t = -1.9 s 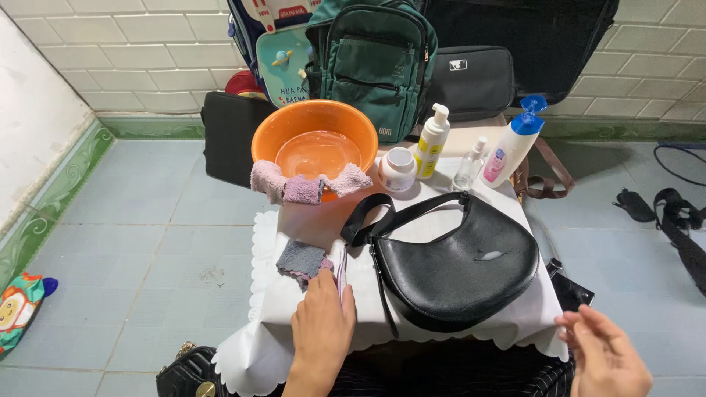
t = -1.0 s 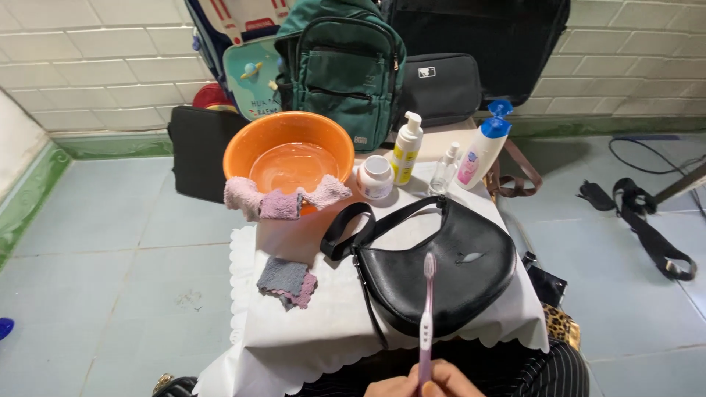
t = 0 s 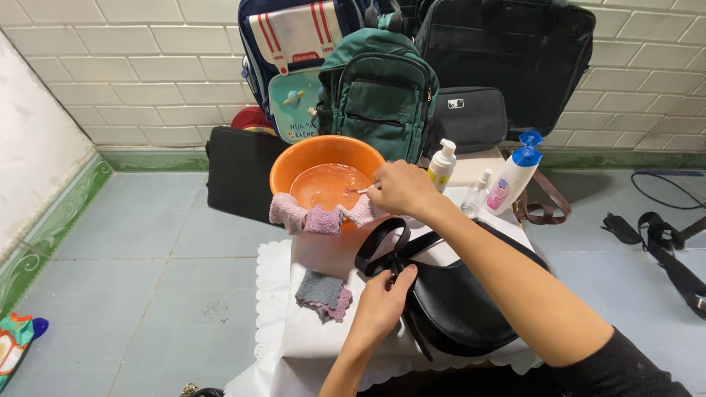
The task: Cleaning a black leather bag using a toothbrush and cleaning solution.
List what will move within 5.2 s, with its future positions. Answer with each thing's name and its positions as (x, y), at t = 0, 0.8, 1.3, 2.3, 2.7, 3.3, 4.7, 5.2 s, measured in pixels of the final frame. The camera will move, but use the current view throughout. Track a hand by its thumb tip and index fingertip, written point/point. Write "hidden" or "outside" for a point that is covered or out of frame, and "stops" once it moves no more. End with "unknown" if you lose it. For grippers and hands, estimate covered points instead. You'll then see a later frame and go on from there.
purple and white toothbrush: (367, 190) (483, 179) (566, 320) (465, 331) (465, 316) (454, 302) (483, 340) (478, 325)
black leather shoulder bag: (458, 303) (473, 294) (481, 297) stops
left hand: (410, 270)/(410, 288) (409, 275)/(412, 276) (407, 282)/(410, 273) (401, 278)/(410, 271) (395, 276)/(405, 286) (393, 277)/(401, 293) stops
right hand: (379, 192)/(383, 192) (499, 210)/(498, 200) (597, 353)/(593, 343) (493, 372)/(485, 339) (484, 352)/(481, 322) (474, 337)/(471, 309) (515, 389)/(500, 355) (510, 370)/(493, 333)

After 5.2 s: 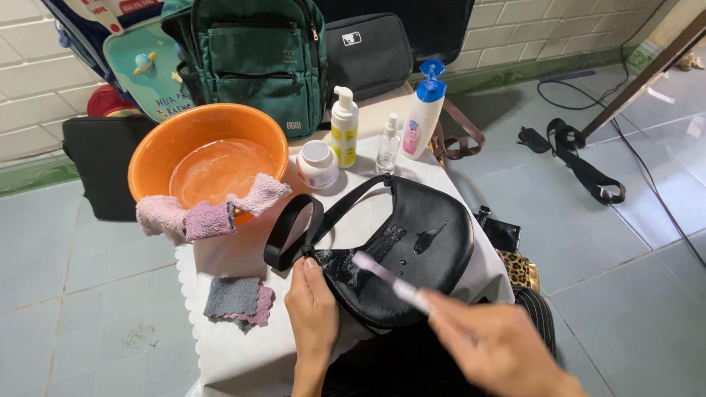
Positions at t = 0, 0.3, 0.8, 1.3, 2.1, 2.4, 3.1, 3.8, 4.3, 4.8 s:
purple and white toothbrush: (406, 291) (434, 259) (455, 277) (422, 336) (407, 342) (417, 333) (456, 226) (447, 208) (431, 212) (472, 220)
right hand: (443, 329)/(421, 296) (461, 288)/(445, 269) (490, 309)/(470, 285) (462, 373)/(442, 343) (444, 377)/(436, 350) (461, 374)/(447, 342) (482, 250)/(463, 234) (469, 227)/(459, 212) (455, 231)/(437, 212) (497, 243)/(479, 223)

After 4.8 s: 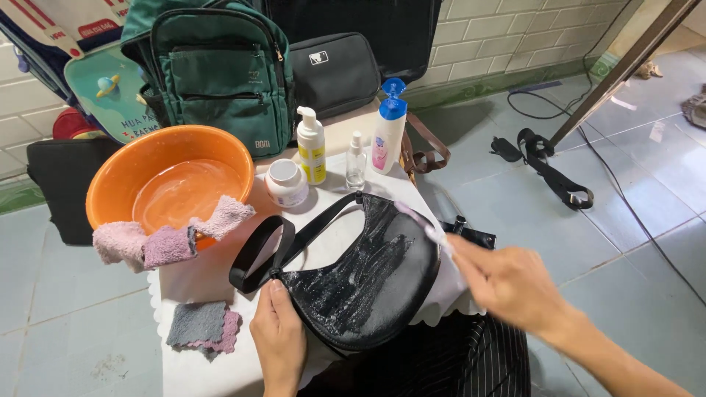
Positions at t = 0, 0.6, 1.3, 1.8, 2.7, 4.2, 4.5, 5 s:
purple and white toothbrush: (437, 236) (420, 298) (463, 264) (455, 318) (407, 284) (389, 355) (465, 303) (435, 330)
black leather shoulder bag: (365, 280) (368, 280) (364, 278) (367, 280) (372, 276) (374, 259) stops
left hand: (278, 288)/(292, 294) (280, 285)/(294, 291) (275, 287)/(287, 289) (275, 289)/(280, 279) (359, 359)/(289, 266) (359, 325)/(292, 255) (368, 334)/(292, 253) (312, 292)/(294, 260)
right hand: (460, 258)/(443, 238) (457, 318)/(430, 302) (500, 287)/(477, 263) (502, 347)/(470, 328) (435, 308)/(416, 285) (425, 394)/(414, 360) (494, 341)/(481, 304) (468, 357)/(451, 334)

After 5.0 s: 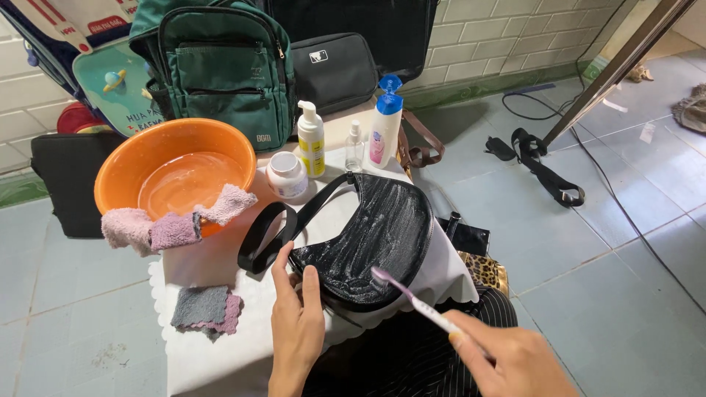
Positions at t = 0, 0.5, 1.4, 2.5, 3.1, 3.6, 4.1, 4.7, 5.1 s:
purple and white toothbrush: (428, 312) (431, 305) (477, 265) (430, 227) (455, 243) (467, 294) (379, 279) (357, 307) (346, 293)
black leather shoulder bag: (368, 245) (347, 264) (346, 284) (350, 282) (347, 278) (394, 267) (414, 257) (388, 258) (390, 256)
left hand: (310, 274)/(293, 245) (278, 271)/(269, 234) (266, 278)/(261, 244) (266, 276)/(264, 244) (264, 273)/(261, 241) (310, 273)/(313, 242) (331, 270)/(334, 243) (300, 267)/(307, 247) (303, 268)/(309, 246)
right hand: (460, 336)/(444, 316) (452, 312)/(445, 307) (494, 277)/(489, 266) (448, 228)/(441, 228) (468, 246)/(455, 241) (498, 319)/(473, 286) (403, 303)/(389, 277) (385, 332)/(369, 303) (371, 316)/(357, 287)

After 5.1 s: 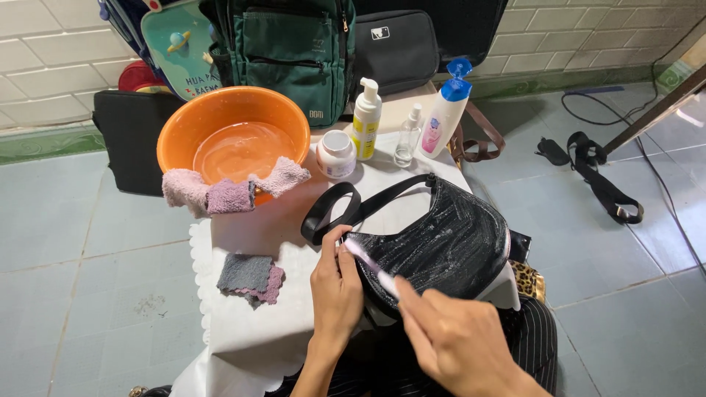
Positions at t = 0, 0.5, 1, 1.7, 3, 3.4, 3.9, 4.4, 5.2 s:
purple and white toothbrush: (387, 282) (387, 285) (410, 272) (421, 270) (416, 293) (407, 281) (440, 281) (443, 270) (466, 284)
right hand: (411, 309)/(400, 278) (410, 312)/(400, 283) (432, 296)/(421, 272) (442, 293)/(431, 271) (439, 320)/(429, 294) (427, 306)/(419, 278) (462, 305)/(449, 279) (463, 292)/(451, 273) (486, 309)/(476, 289)

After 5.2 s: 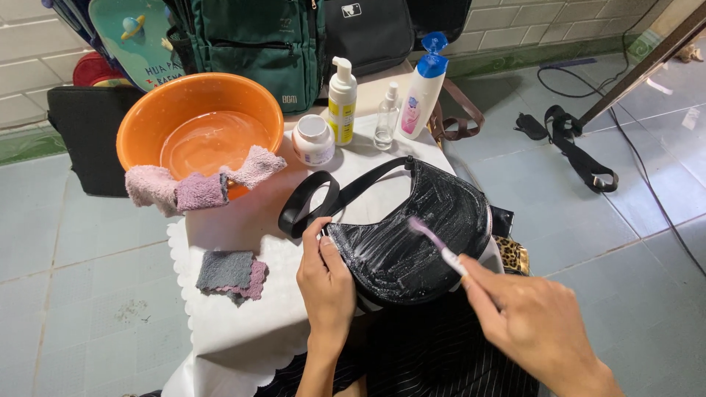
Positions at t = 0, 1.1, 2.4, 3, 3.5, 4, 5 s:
purple and white toothbrush: (452, 260) (410, 302) (424, 316) (444, 272) (444, 242) (449, 193) (448, 184)
right hand: (473, 283)/(462, 264) (435, 331)/(425, 300) (452, 349)/(435, 314) (476, 293)/(450, 278) (471, 261)/(452, 244) (468, 207)/(456, 194) (464, 201)/(453, 186)

